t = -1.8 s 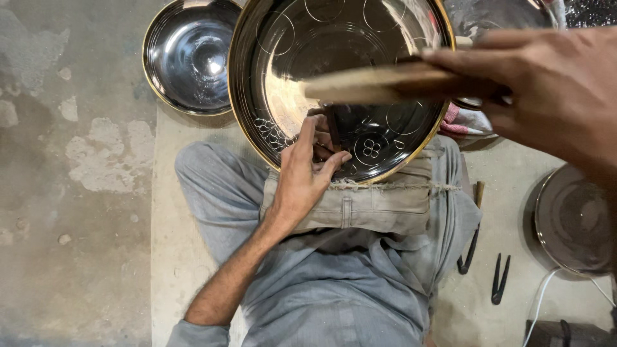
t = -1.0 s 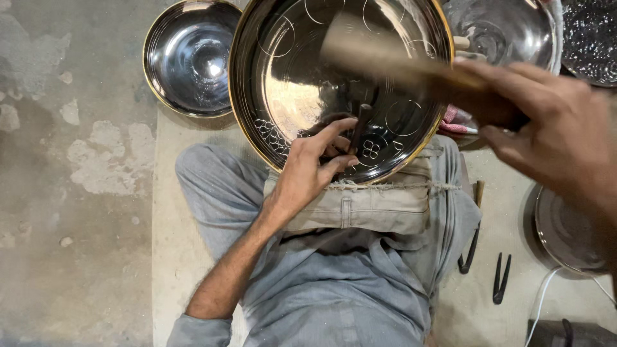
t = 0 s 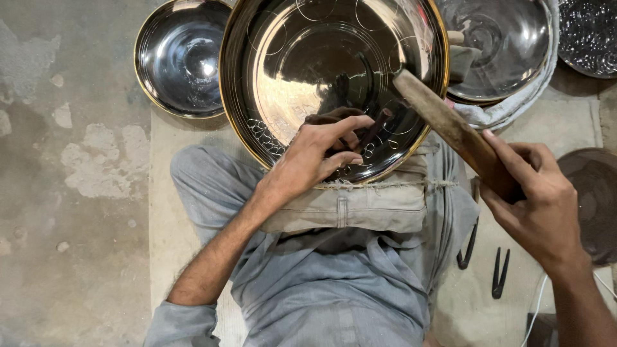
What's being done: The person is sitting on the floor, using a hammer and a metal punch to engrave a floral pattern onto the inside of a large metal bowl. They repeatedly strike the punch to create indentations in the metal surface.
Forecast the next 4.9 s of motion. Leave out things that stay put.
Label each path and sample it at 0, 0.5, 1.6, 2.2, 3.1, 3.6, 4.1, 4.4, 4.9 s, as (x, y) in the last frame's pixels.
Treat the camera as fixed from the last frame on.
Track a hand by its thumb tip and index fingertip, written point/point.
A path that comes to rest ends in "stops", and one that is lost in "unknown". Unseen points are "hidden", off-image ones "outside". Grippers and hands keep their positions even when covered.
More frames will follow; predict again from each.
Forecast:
wooden mallet stick: (460, 137) (491, 110) (456, 184) (450, 182) (503, 156) (471, 136) (418, 61) (396, 49) (421, 83)
dark metal punch: (372, 131) (377, 136) (387, 154) (386, 164) (377, 141) (344, 123) (329, 125) stops
left hand: (362, 160)/(372, 120) (363, 162)/(377, 123) (363, 167)/(394, 140) (361, 173)/(398, 152) (356, 162)/(375, 124) (347, 149)/(342, 110) (342, 149)/(324, 113) (345, 150)/(324, 113) (341, 141)/(325, 107)
right hand: (482, 188)/(490, 135) (486, 183)/(497, 127) (468, 218)/(484, 182) (468, 201)/(486, 179) (475, 186)/(489, 142) (479, 183)/(495, 128) (485, 102)/(468, 40) (466, 84)/(432, 27) (494, 107)/(463, 62)

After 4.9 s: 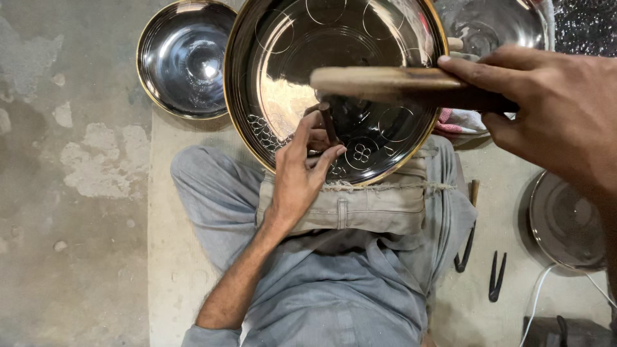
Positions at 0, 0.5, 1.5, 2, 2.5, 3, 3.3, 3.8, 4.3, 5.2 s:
wooden mallet stick: (419, 88) (403, 84) (451, 107) (503, 167) (456, 164) (439, 183) (452, 170) (458, 127) (443, 135) (404, 90)
dark metal punch: (330, 126) (327, 129) (363, 134) (379, 148) (384, 155) (383, 164) (381, 151) (363, 131) (351, 124) (339, 121)
left hand: (340, 144)/(325, 110) (345, 148)/(322, 112) (351, 158)/(365, 117) (355, 167)/(385, 135) (360, 167)/(394, 141) (356, 164)/(395, 151) (358, 165)/(388, 137) (350, 155)/(364, 117) (345, 148)/(351, 109) (347, 141)/(335, 105)
right hand: (491, 112)/(461, 68) (462, 93)/(434, 52) (473, 157)/(484, 99) (470, 183)/(491, 160) (461, 210)/(482, 171) (453, 215)/(470, 188) (459, 202)/(480, 171) (483, 165)/(496, 121) (485, 174)/(472, 120) (476, 116)/(451, 62)

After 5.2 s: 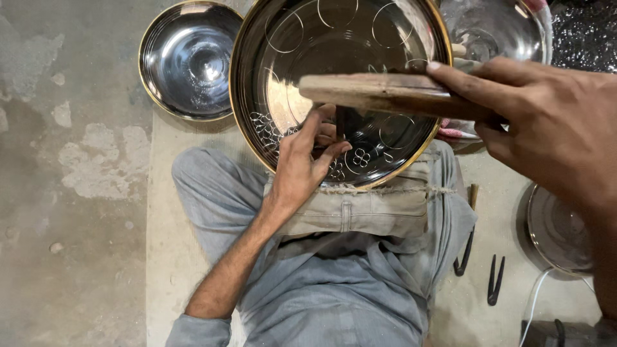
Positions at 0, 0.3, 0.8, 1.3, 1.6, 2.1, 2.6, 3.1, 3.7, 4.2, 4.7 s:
wooden mallet stick: (405, 94) (415, 84) (435, 106) (453, 153) (449, 162) (450, 196) (434, 155) (433, 125) (413, 77) (395, 76) (397, 84)
dark metal punch: (340, 124) (345, 119) (362, 129) (373, 140) (379, 151) (385, 171) (370, 148) (358, 131) (327, 116) (332, 113) (344, 115)
left hand: (348, 144)/(337, 108) (350, 147)/(341, 106) (355, 153)/(364, 114) (354, 159)/(381, 125) (353, 164)/(386, 139) (353, 154)/(396, 156) (355, 159)/(383, 135) (348, 151)/(364, 114) (338, 136)/(322, 99) (340, 135)/(329, 102) (347, 139)/(339, 100)
right hand: (476, 121)/(452, 68) (475, 119)/(459, 61) (469, 148)/(477, 96) (468, 188)/(481, 144) (463, 195)/(481, 158) (450, 194)/(461, 181) (460, 178)/(473, 153) (473, 153)/(479, 107) (476, 113)/(466, 63) (442, 100)/(422, 53) (444, 120)/(432, 63)

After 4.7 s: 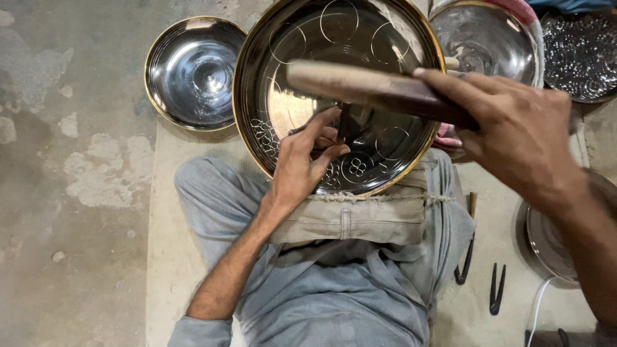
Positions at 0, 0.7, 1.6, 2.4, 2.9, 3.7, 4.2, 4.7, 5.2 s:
wooden mallet stick: (395, 94) (466, 86) (434, 155) (458, 191) (432, 153) (419, 110) (402, 101) (421, 70) (393, 45)
dark metal punch: (343, 124) (362, 135) (371, 152) (386, 169) (370, 149) (350, 130) (336, 130) (325, 119) (323, 122)
left hand: (347, 148)/(339, 110) (353, 158)/(364, 118) (357, 167)/(385, 137) (350, 152)/(394, 152) (346, 161)/(377, 132) (343, 152)/(347, 115) (342, 151)/(339, 117) (336, 141)/(319, 105) (339, 143)/(318, 105)
right hand: (441, 129)/(428, 75) (454, 155)/(476, 122) (458, 190)/(466, 166) (449, 196)/(456, 185) (459, 185)/(464, 167) (471, 136)/(461, 95) (453, 126)/(437, 74) (467, 120)/(457, 60) (454, 88)/(441, 23)

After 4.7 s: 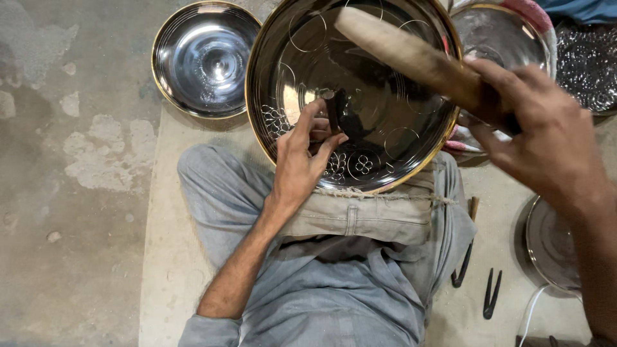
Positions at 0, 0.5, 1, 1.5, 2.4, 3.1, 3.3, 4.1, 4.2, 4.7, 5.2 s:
wooden mallet stick: (434, 70) (410, 43) (396, 70) (435, 87) (473, 94) (420, 66) (418, 88) (420, 92) (428, 78) (433, 126) (434, 103)
dark metal punch: (333, 115) (331, 117) (335, 114) (360, 115) (366, 122) (337, 114) (334, 114) (336, 111) (345, 114) (356, 127) (344, 114)
left hand: (342, 137)/(327, 100) (344, 139)/(327, 100) (345, 139)/(331, 101) (351, 143)/(357, 103) (350, 145)/(367, 106) (343, 140)/(332, 103) (339, 138)/(329, 103) (341, 135)/(331, 98) (346, 137)/(344, 96) (344, 145)/(370, 107) (339, 138)/(342, 100)
right hand: (476, 124)/(472, 63) (467, 91)/(461, 23) (464, 95)/(444, 41) (489, 137)/(468, 84) (482, 148)/(495, 97) (466, 108)/(460, 46) (482, 119)/(456, 63) (479, 118)/(462, 79) (481, 121)/(473, 64) (461, 154)/(475, 111) (476, 137)/(470, 87)

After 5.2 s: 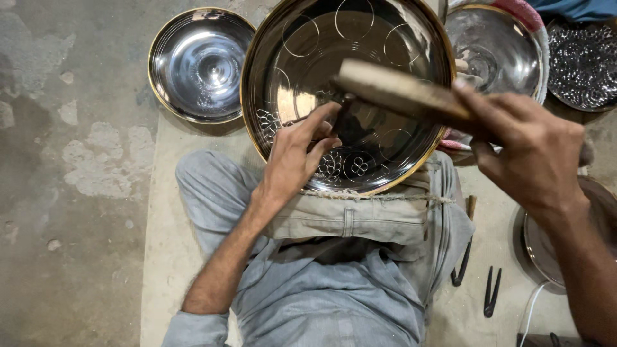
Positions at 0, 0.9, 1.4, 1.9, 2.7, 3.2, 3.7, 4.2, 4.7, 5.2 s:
wooden mallet stick: (429, 103) (452, 141) (418, 199) (423, 181) (456, 181) (463, 173) (466, 184) (477, 151) (429, 94) (454, 162)
dark metal punch: (340, 117) (357, 138) (363, 160) (361, 141) (366, 147) (362, 146) (365, 145) (285, 118) (319, 131) (350, 151)
left hand: (336, 140)/(338, 103) (340, 160)/(361, 125) (345, 167)/(378, 149) (343, 161)/(364, 126) (344, 164)/(369, 135) (344, 164)/(370, 132) (344, 163)/(369, 132) (291, 142)/(279, 101) (319, 160)/(320, 121) (333, 166)/(355, 141)
right hand: (471, 136)/(464, 87) (450, 200)/(476, 159) (421, 247)/(445, 220) (434, 241)/(449, 199) (431, 230)/(460, 195) (432, 229)/(461, 196) (432, 235)/(455, 197) (442, 200)/(463, 177) (419, 153)/(444, 124) (412, 227)/(446, 192)

